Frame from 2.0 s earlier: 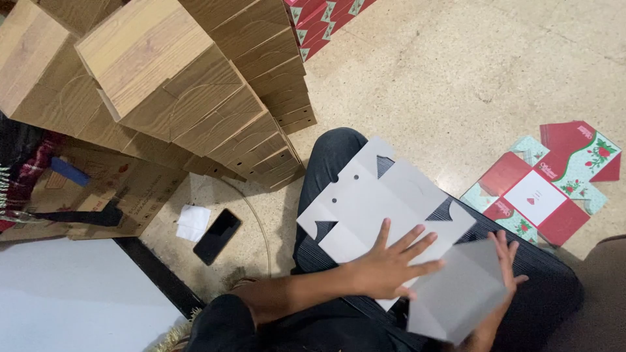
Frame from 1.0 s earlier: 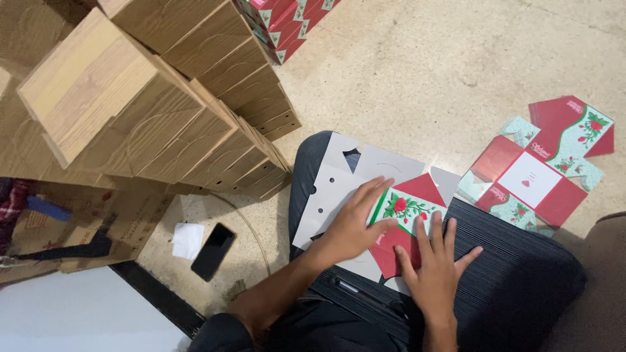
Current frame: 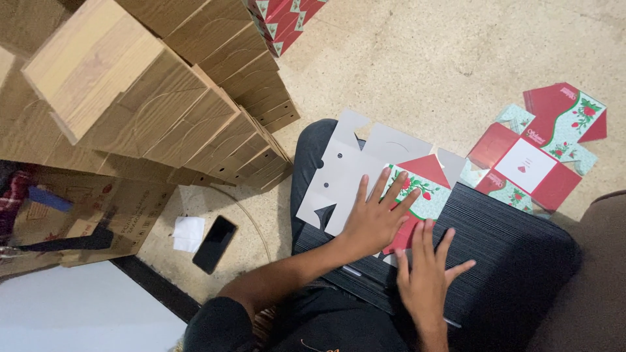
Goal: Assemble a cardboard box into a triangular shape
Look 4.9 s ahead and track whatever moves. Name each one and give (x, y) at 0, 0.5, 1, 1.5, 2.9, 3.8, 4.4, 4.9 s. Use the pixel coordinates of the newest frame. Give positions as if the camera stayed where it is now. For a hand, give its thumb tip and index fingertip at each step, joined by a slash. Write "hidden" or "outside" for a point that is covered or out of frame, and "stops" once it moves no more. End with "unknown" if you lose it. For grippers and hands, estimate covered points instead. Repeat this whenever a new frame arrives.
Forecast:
red floral cardboard box blank: (381, 186) (379, 218) (386, 219) (381, 230) (372, 220) (370, 221) (370, 222) (367, 232)
left hand: (409, 218)/(419, 188) (405, 249)/(419, 225) (410, 252)/(425, 231) (401, 264)/(417, 246) (397, 248)/(397, 219) (396, 247)/(396, 218) (396, 250)/(396, 221) (395, 263)/(396, 237)
right hand: (399, 251)/(419, 224) (415, 238)/(442, 215) (396, 274)/(418, 254) (405, 267)/(425, 247) (422, 249)/(435, 223) (405, 286)/(414, 258) (403, 272)/(419, 244) (407, 280)/(424, 254)

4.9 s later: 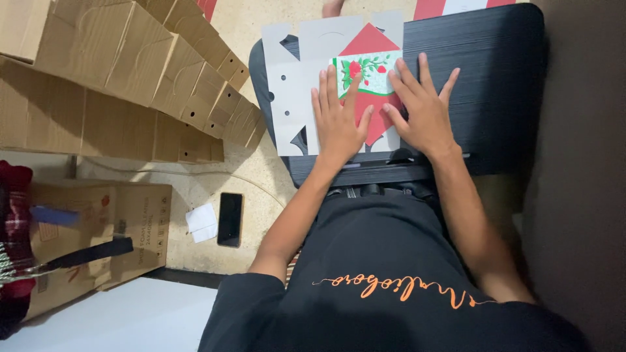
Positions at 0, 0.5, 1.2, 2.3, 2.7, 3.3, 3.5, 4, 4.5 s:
red floral cardboard box blank: (335, 84) (331, 84) (329, 85) (345, 81) (356, 81) (348, 77) (342, 81) (361, 83) (357, 84)
black lap desk: (406, 93) (406, 93) (406, 93) (406, 93) (406, 93) (406, 93) (435, 91) (402, 101) (398, 105)
left hand: (372, 105)/(359, 72) (369, 109)/(358, 80) (363, 110)/(353, 81) (389, 122)/(381, 85) (390, 124)/(384, 89) (383, 118)/(378, 84) (382, 123)/(377, 90) (397, 135)/(399, 101) (397, 130)/(395, 96)
right hand: (386, 106)/(389, 74) (373, 129)/(381, 96) (400, 105)/(417, 74) (386, 147)/(398, 110) (386, 156)/(393, 122) (441, 139)/(463, 105) (482, 125)/(554, 103) (456, 137)/(496, 105) (410, 119)/(425, 80)

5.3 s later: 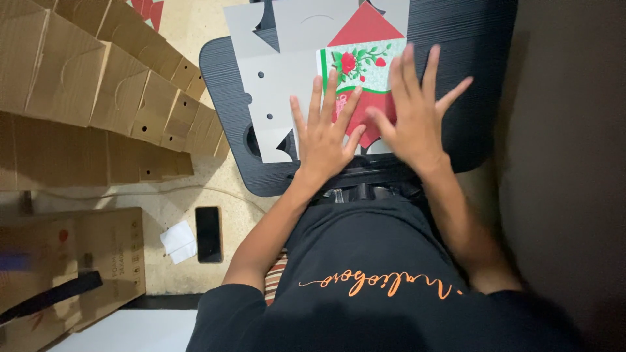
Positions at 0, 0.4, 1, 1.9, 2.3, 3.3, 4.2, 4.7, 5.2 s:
red floral cardboard box blank: (321, 76) (322, 78) (328, 82) (270, 76) (266, 77) (352, 86) (335, 76) stops
left hand: (364, 123)/(359, 87) (351, 115)/(318, 84) (316, 110)/(295, 80) (294, 110)/(253, 100) (272, 109)/(235, 105) (305, 102)/(283, 70) (383, 125)/(378, 85) stops
right hand: (365, 106)/(395, 53) (371, 134)/(404, 84) (379, 157)/(404, 96) (328, 147)/(337, 93) (334, 152)/(342, 101) (369, 141)/(372, 113) (387, 165)/(416, 110) (393, 132)/(429, 75) (397, 99)/(443, 39)

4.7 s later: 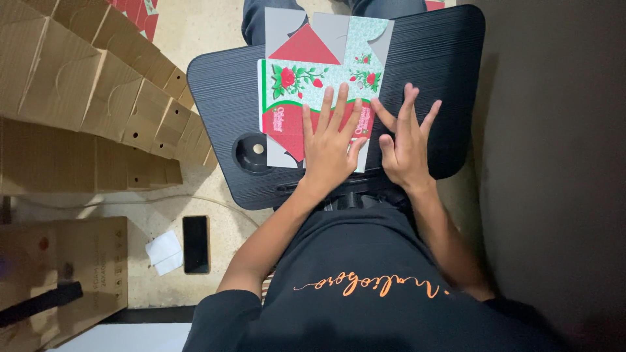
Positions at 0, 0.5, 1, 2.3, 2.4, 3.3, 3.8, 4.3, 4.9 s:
right hand: (377, 140)/(409, 89) (380, 109)/(420, 57) (368, 167)/(395, 116) (357, 169)/(381, 122) (357, 167)/(377, 121) (358, 156)/(365, 121) (355, 134)/(371, 87) (357, 143)/(375, 98) (355, 157)/(372, 112)

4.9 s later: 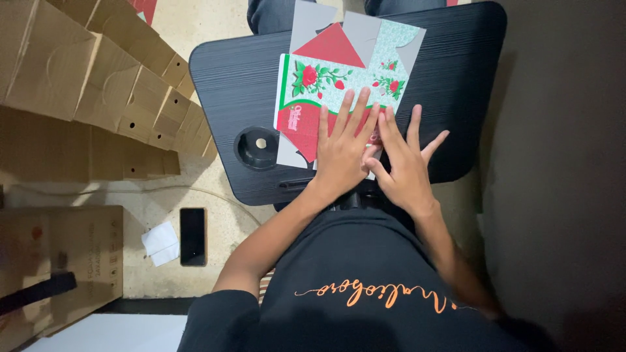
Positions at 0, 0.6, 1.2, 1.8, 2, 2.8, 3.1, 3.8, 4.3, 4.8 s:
red floral cardboard box blank: (344, 90) (343, 90) (345, 94) (351, 118) (354, 123) (361, 132) (388, 149) (406, 166) (399, 102) (337, 125)
left hand: (377, 141)/(379, 104) (371, 143)/(378, 104) (375, 149)/(385, 112) (329, 121)/(298, 77) (318, 121)/(278, 77) (360, 159)/(349, 120) (390, 232)/(369, 121) (361, 227)/(370, 221) (256, 122)/(284, 122) (263, 118)/(275, 98)
right hand: (362, 159)/(381, 113) (361, 147)/(382, 101) (364, 120)/(390, 68) (360, 207)/(357, 160) (381, 211)/(374, 165) (392, 171)/(393, 139) (393, 191)/(396, 141) (496, 167)/(460, 166) (546, 179)/(508, 108) (394, 149)/(412, 107)

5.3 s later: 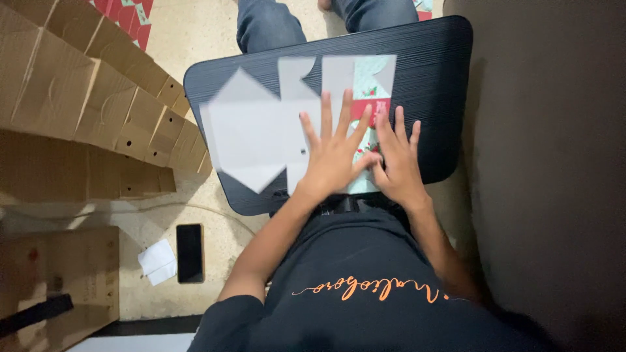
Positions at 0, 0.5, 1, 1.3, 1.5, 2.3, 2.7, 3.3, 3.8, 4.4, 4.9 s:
red floral cardboard box blank: (303, 125) (299, 106) stops
left hand: (382, 161)/(372, 109) (373, 128)/(373, 80) (371, 130)/(370, 83) (372, 128)/(368, 83) (369, 129)/(369, 84) (361, 132)/(368, 83) (369, 132)/(345, 77) (364, 136)/(350, 78) stops
right hand: (372, 156)/(376, 116) (370, 163)/(395, 126) (375, 108)/(402, 66) (370, 129)/(395, 90) (371, 158)/(392, 121) (361, 118)/(387, 76) (357, 167)/(378, 129) (357, 132)/(389, 89) (361, 155)/(386, 114) (359, 137)/(388, 96) (363, 153)/(384, 112)

